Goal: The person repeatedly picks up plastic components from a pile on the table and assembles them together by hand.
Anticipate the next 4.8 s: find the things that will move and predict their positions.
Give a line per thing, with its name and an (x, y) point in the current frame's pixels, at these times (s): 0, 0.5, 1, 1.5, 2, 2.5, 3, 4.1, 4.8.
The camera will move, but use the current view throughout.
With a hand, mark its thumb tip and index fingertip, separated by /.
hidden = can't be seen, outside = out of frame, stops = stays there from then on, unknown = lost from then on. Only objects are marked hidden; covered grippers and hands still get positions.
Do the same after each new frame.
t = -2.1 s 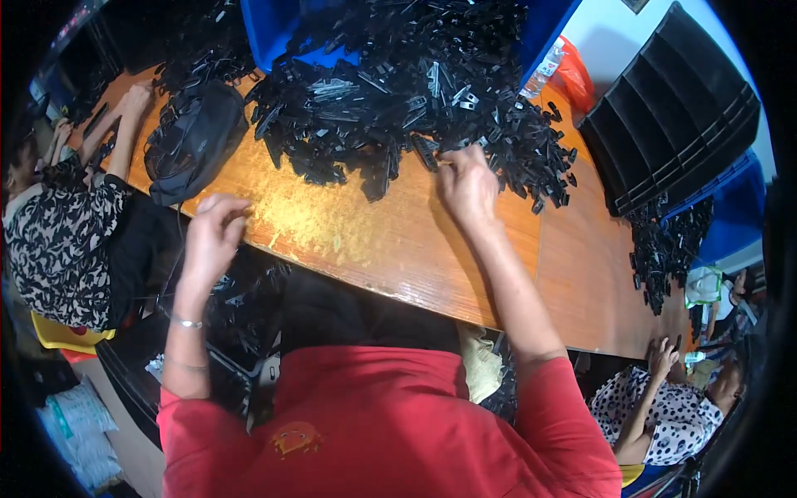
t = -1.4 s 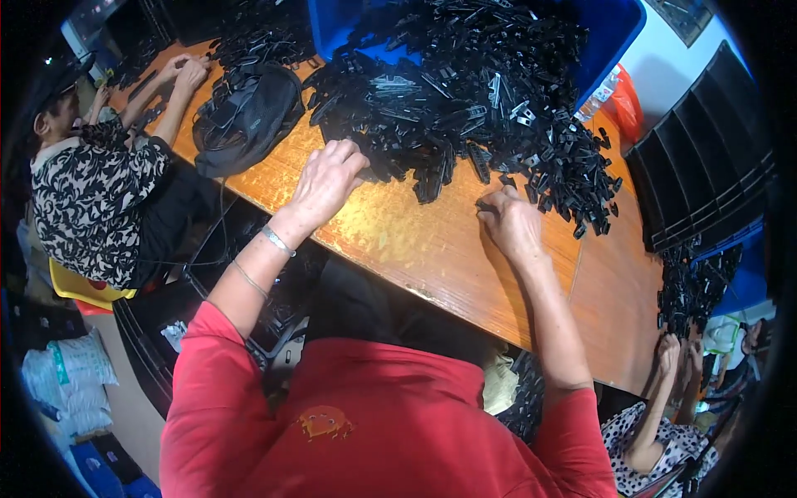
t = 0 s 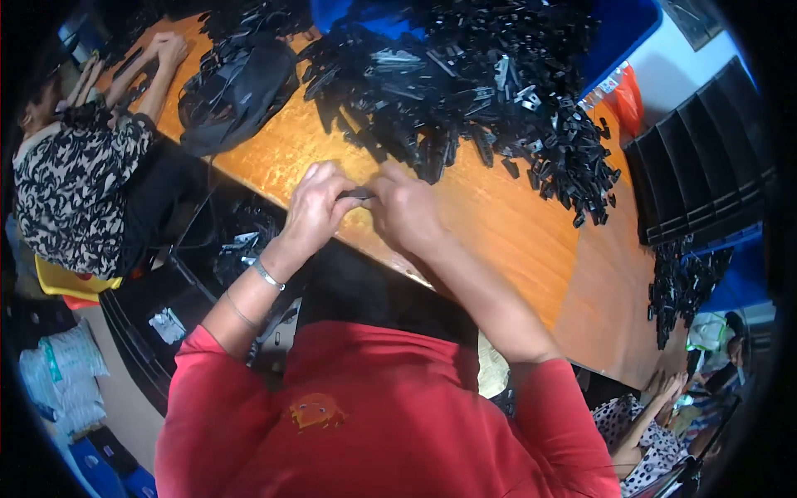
long black plastic clip body: hidden hidden (346, 140) (383, 190) (367, 183) (359, 183) (350, 181) hidden hidden
short black plastic clip piece: hidden (507, 166) (480, 199) (445, 185) (439, 186) (404, 232) (378, 185) hidden hidden
long black plastic clip body: hidden hidden hidden hidden hidden hidden hidden (370, 153) (396, 197)
short black plastic clip piece: hidden hidden hidden hidden hidden hidden hidden (524, 158) (460, 210)
left hand: (351, 201)/(348, 188) (249, 200)/(252, 188) (341, 145)/(343, 132) (378, 201)/(386, 187) (359, 192)/(367, 170) (395, 245)/(393, 235) (343, 186)/(339, 167) (350, 156)/(361, 139) (375, 206)/(377, 199)
right hand: (372, 201)/(371, 192) (504, 177)/(513, 164) (491, 210)/(494, 197) (472, 205)/(478, 202) (436, 192)/(447, 182) (407, 239)/(411, 231) (378, 196)/(381, 179) (520, 168)/(528, 164) (466, 219)/(469, 215)

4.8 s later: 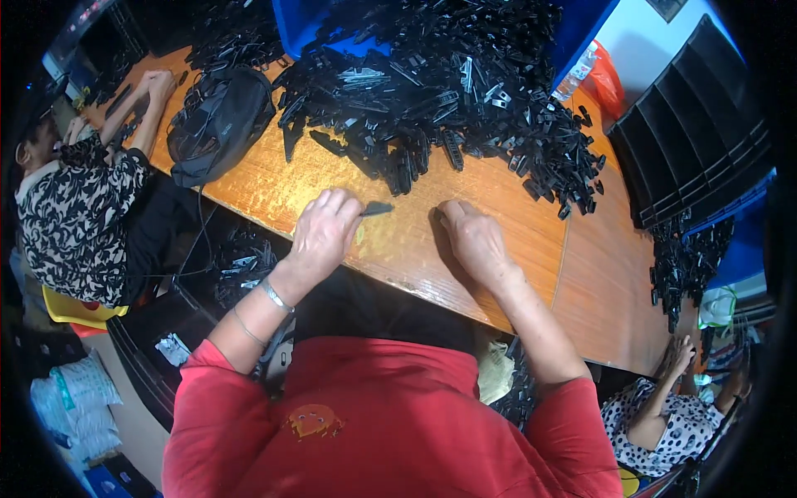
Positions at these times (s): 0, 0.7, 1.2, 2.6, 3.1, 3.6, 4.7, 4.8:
long black plastic clip body: (372, 209) (381, 219) (371, 227) hidden hidden hidden hidden hidden
short black plastic clip piece: (438, 214) (449, 231) (395, 230) hidden hidden hidden hidden hidden
long black plastic clip body: hidden hidden hidden (355, 172) (360, 184) (362, 205) hidden hidden
short black plastic clip piece: hidden hidden hidden (456, 210) (455, 216) (480, 206) hidden hidden
left hand: (354, 219)/(354, 212) (372, 237)/(392, 214) (365, 235)/(365, 218) (348, 175)/(353, 163) (350, 192)/(347, 189) (356, 215)/(357, 194) (272, 205)/(277, 190) (317, 184)/(325, 166)
right hand: (445, 222)/(448, 219) (455, 242)/(455, 227) (402, 239)/(404, 226) (476, 207)/(482, 194) (463, 224)/(460, 209) (476, 216)/(484, 203) (477, 216)/(474, 202) (478, 218)/(473, 205)

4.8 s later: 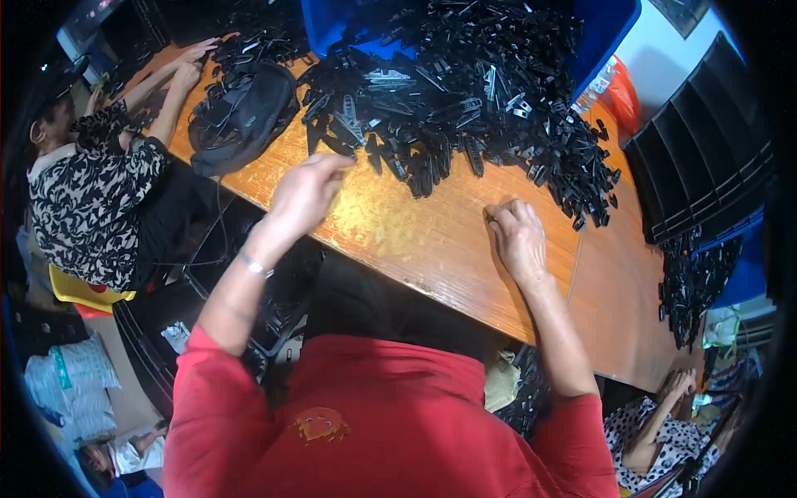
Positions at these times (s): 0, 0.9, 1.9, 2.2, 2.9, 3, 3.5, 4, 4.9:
long black plastic clip body: (339, 146) (373, 214) (292, 228) hidden hidden hidden hidden hidden hidden
short black plastic clip piece: (491, 217) (441, 226) (305, 233) hidden hidden hidden hidden hidden hidden
long black plastic clip body: hidden hidden hidden hidden (404, 204) (403, 206) (406, 217) (406, 219) (391, 214)
short black plastic clip piece: hidden hidden hidden (528, 170) (500, 213) (499, 215) (498, 219) (425, 254) (401, 215)
left hand: (339, 181)/(348, 164) (371, 221)/(369, 196) (277, 233)/(283, 220) (356, 184)/(373, 162) (393, 217)/(399, 201) (391, 218)/(398, 201) (394, 226)/(402, 211) (416, 255)/(418, 245) (393, 221)/(390, 210)
right hand: (495, 226)/(491, 212) (439, 236)/(445, 223) (417, 247)/(417, 237) (516, 189)/(516, 182) (505, 209)/(506, 205) (506, 196)/(511, 192) (491, 226)/(502, 215) (430, 266)/(429, 255) (405, 223)/(411, 212)

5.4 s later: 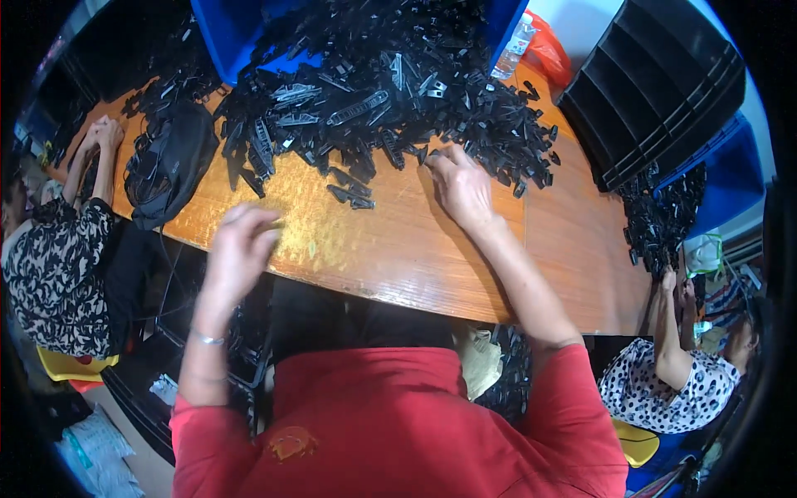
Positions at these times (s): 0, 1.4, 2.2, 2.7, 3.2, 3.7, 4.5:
long black plastic clip body: (350, 197) (350, 197) (331, 219) hidden hidden hidden hidden
short black plastic clip piece: (423, 156) (373, 256) (345, 216) hidden hidden hidden hidden
long black plastic clip body: hidden hidden hidden (356, 178) (357, 187) (370, 208) (359, 214)
short black plastic clip piece: hidden hidden hidden hidden (443, 184) (440, 194) (374, 210)
left hand: (270, 233)/(273, 220) (363, 260)/(359, 260) (330, 226)/(328, 216) (236, 260)/(238, 246) (344, 188)/(351, 170) (359, 214)/(361, 202) (350, 217)/(347, 209)
right hand: (435, 171)/(432, 164) (372, 264)/(373, 251) (353, 221)/(350, 210) (441, 184)/(441, 180) (456, 189)/(448, 184) (437, 202)/(446, 188) (375, 216)/(376, 203)

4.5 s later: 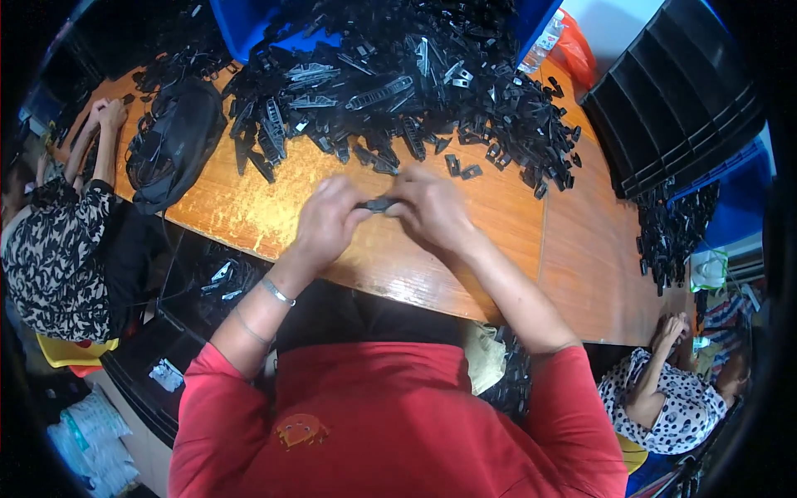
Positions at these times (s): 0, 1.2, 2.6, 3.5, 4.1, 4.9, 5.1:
long black plastic clip body: (375, 161) (381, 178) hidden hidden hidden hidden hidden
short black plastic clip piece: (452, 164) (443, 185) hidden hidden hidden hidden hidden
long black plastic clip body: hidden hidden hidden (334, 188) (345, 201) (341, 227) (238, 260)
short black plastic clip piece: (471, 172) (471, 172) (472, 170) (423, 223) (412, 220) (354, 227) hidden
left hand: (362, 209)/(359, 201) (375, 181)/(376, 167) (239, 219)/(238, 202) (316, 189)/(314, 185) (332, 214)/(327, 202) (337, 233)/(335, 225) (248, 272)/(250, 257)
right hand: (388, 210)/(390, 195) (452, 195)/(452, 192) (468, 177)/(476, 165) (423, 229)/(427, 218) (414, 230)/(421, 216) (364, 232)/(371, 232) (403, 228)/(405, 220)

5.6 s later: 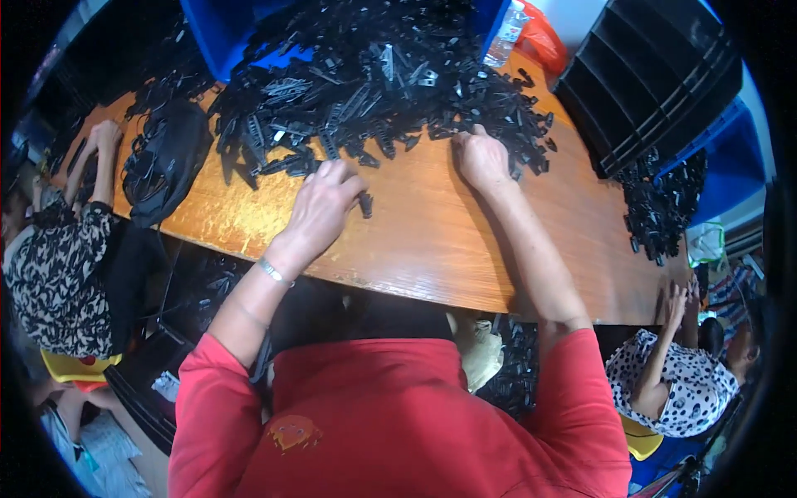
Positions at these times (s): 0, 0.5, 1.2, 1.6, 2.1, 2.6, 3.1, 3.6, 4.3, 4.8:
long black plastic clip body: (364, 200) (359, 219) (367, 198) (356, 208) (345, 219) (332, 232) hidden hidden hidden hidden
short black plastic clip piece: (460, 138) (423, 180) (364, 213) (377, 220) (368, 213) (348, 230) hidden hidden hidden hidden
short black plastic clip piece: hidden hidden (447, 181) (447, 181) (447, 181) (447, 181) (446, 172) (428, 176) (378, 221) (359, 211)
long black plastic clip body: hidden (307, 178) (307, 178) (307, 178) (307, 178) (307, 178) (305, 173) (321, 201) (336, 199) (333, 217)
left hand: (354, 197)/(358, 187) (350, 236)/(344, 229) (350, 210)/(364, 201) (364, 218)/(364, 209) (337, 226)/(333, 216) (324, 240)/(321, 228) (311, 189)/(295, 177) (325, 200)/(310, 208) (330, 192)/(340, 178) (332, 228)/(329, 210)
right hand: (459, 146)/(457, 142) (422, 184)/(430, 179) (368, 220)/(366, 211) (377, 232)/(372, 209) (374, 221)/(376, 206) (361, 237)/(361, 223) (449, 178)/(461, 171) (435, 180)/(436, 169) (387, 231)/(386, 219) (370, 219)/(372, 203)

